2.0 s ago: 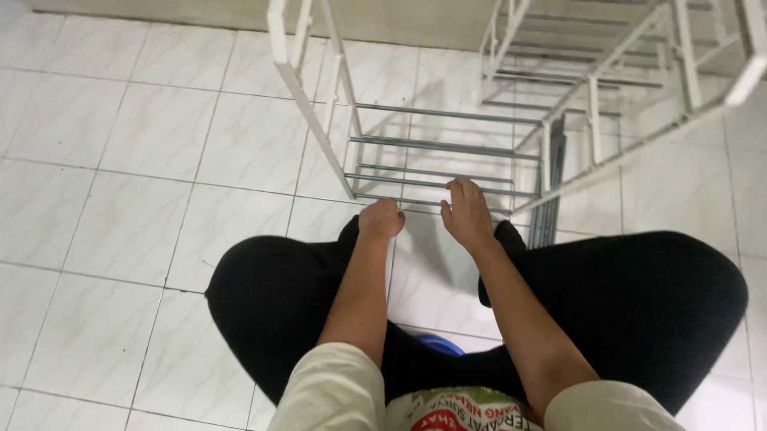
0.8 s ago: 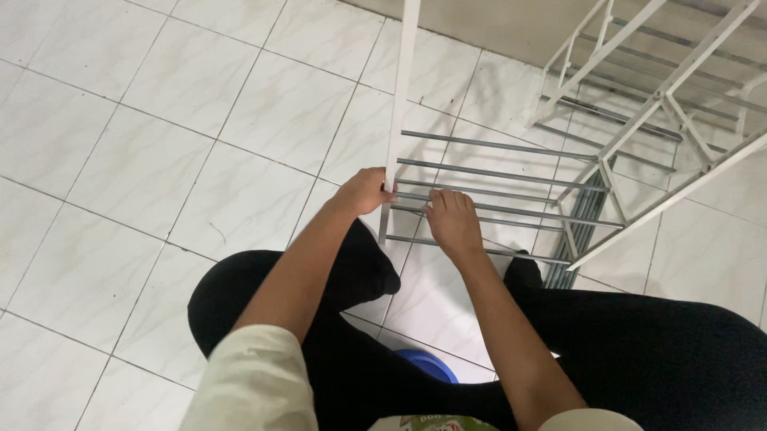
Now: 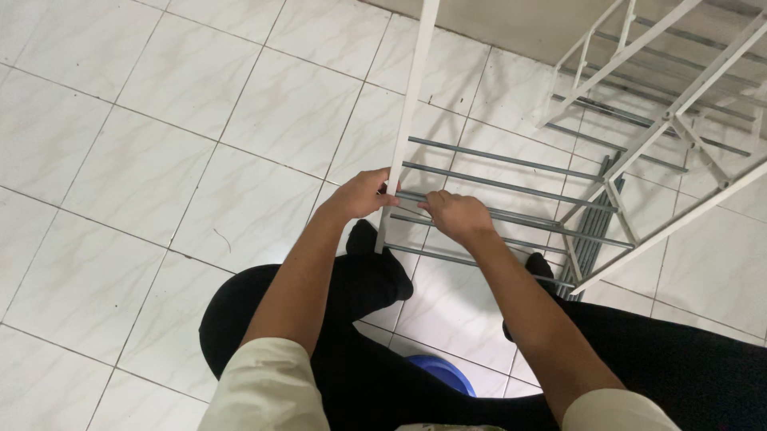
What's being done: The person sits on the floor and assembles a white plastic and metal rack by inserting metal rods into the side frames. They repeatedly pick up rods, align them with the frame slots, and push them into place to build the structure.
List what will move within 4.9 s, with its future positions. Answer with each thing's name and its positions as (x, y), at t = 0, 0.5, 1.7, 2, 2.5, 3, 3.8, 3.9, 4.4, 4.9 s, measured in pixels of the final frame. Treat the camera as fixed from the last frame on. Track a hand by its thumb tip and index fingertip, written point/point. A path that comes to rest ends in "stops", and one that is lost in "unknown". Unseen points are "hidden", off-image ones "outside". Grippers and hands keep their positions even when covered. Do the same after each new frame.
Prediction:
right hand: (421, 206)/(437, 205) (416, 201)/(429, 204) (401, 201)/(410, 191) (403, 191)/(417, 204) (400, 197)/(410, 191) (400, 186)/(412, 209) (402, 185)/(409, 205) (405, 188)/(410, 201) (403, 197)/(414, 204) (399, 197)/(412, 196)

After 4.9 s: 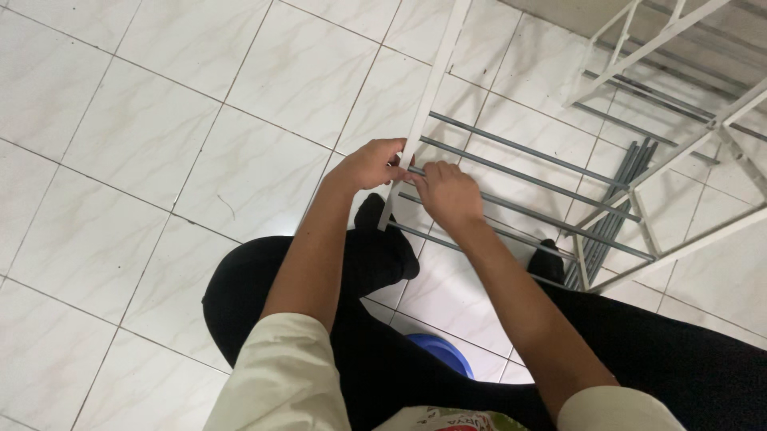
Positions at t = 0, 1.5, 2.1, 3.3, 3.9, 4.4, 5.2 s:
white plastic rack with metal rods: (529, 178) (529, 186) (528, 183) (529, 180) (531, 180) (528, 180) (518, 166)
grey metal rod: (529, 212) (530, 219) (529, 215) (528, 215) (530, 215) (527, 212) (509, 195)
left hand: (411, 179)/(400, 163) (408, 181)/(403, 164) (406, 178)/(401, 160) (407, 174)/(398, 152) (400, 169)/(397, 154) (401, 172)/(401, 149) (396, 165)/(384, 150)
right hand: (415, 177)/(428, 177) (416, 173)/(430, 192) (416, 178)/(423, 173) (401, 162)/(418, 177) (398, 164)/(413, 175) (401, 172)/(416, 170) (676, 212)/(728, 214)

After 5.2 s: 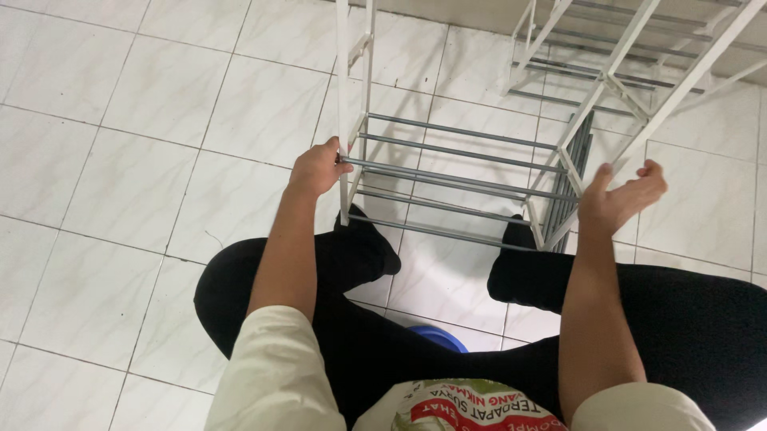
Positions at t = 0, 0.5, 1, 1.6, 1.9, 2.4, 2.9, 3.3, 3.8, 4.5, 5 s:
white plastic rack with metal rods: (461, 152) (466, 158) (459, 160) (406, 139) (399, 135) (390, 121) (389, 124) (388, 126) (392, 119) (393, 108) (393, 118)
grey metal rod: (459, 180) (457, 184) (452, 196) (394, 174) (387, 171) (377, 153) (376, 155) (374, 163) (376, 155) (371, 146) (378, 157)
left hand: (351, 168)/(338, 156) (346, 170)/(325, 155) (361, 204)/(357, 193) (463, 183)/(442, 180) (460, 175)/(434, 185) (457, 163)/(445, 161) (465, 164)/(441, 165) (468, 163)/(443, 174) (475, 165)/(457, 168) (476, 165)/(447, 171) (479, 168)/(453, 169)
right hand: (606, 170)/(647, 163) (585, 177)/(589, 185) (591, 173)/(589, 181) (515, 181)/(522, 158) (501, 178)/(513, 156) (490, 178)/(507, 147) (488, 178)/(506, 153) (490, 181)/(508, 153) (490, 177)/(508, 151) (484, 176)/(506, 155) (491, 175)/(507, 149)

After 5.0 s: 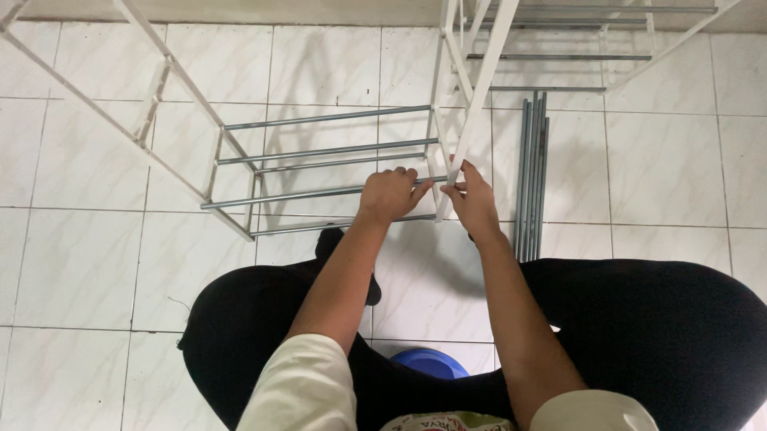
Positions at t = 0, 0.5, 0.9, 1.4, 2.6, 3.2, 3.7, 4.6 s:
left hand: (430, 183)/(406, 187) (426, 173)/(405, 191) (424, 184)/(407, 182) (421, 184)/(408, 175) (432, 189)/(416, 182) (427, 190)/(414, 179) (424, 184)/(409, 184) (413, 184)/(405, 180)
right hand: (443, 188)/(453, 158) (442, 187)/(454, 161) (444, 185)/(460, 160) (447, 186)/(461, 158) (453, 186)/(463, 157) (454, 185)/(465, 154) stops

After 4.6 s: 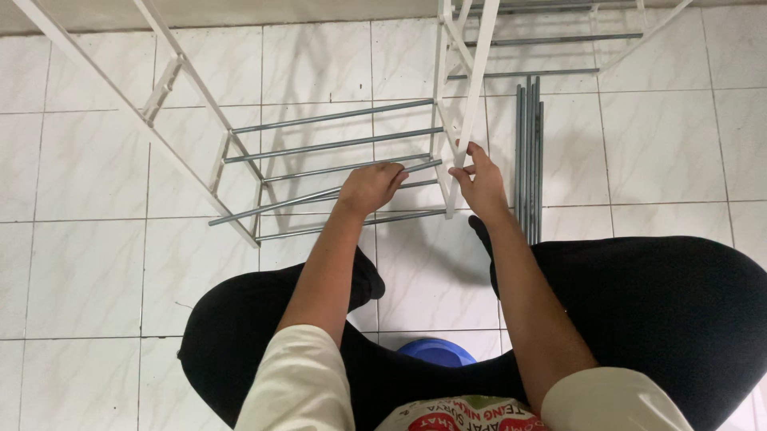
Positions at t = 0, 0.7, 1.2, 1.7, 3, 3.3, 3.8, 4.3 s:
white plastic rack with metal rods: (333, 145) (340, 156) (337, 163) stops
grey metal rod: (326, 193) (320, 208) (328, 206) (423, 205) (521, 139) (535, 169) hidden hidden
left hand: (406, 172)/(399, 169) (410, 187)/(398, 191) (425, 210)/(413, 209) (493, 238)/(483, 227) (524, 183)/(518, 177) (523, 189)/(516, 188) (514, 202)/(507, 202) (514, 207)/(508, 204)
right hand: (451, 169)/(463, 141) (453, 184)/(464, 172) (455, 198)/(470, 189) (533, 216)/(533, 229) (518, 217)/(516, 209) (531, 232)/(534, 228) (536, 227)/(547, 219) (551, 218)/(555, 215)

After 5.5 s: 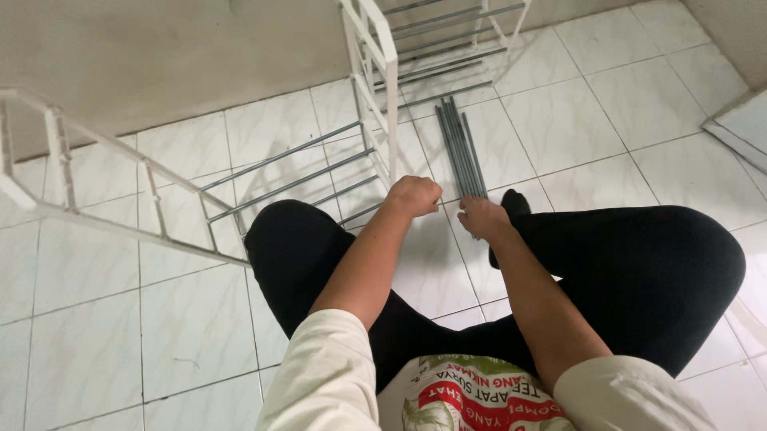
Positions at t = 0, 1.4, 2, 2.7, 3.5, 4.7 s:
white plastic rack with metal rods: (291, 184) (283, 184) (303, 186) (312, 129) (340, 125) (335, 123)
left hand: (433, 211)/(427, 204) (269, 235)/(258, 234) (229, 230)/(191, 224) (191, 194)/(180, 189) (194, 182)/(181, 169) (160, 158)/(174, 157)
right hand: (460, 215)/(464, 207) (313, 187)/(306, 170) (327, 186)/(327, 174) (324, 133)/(337, 121) (296, 151)/(292, 132) (268, 148)/(274, 133)

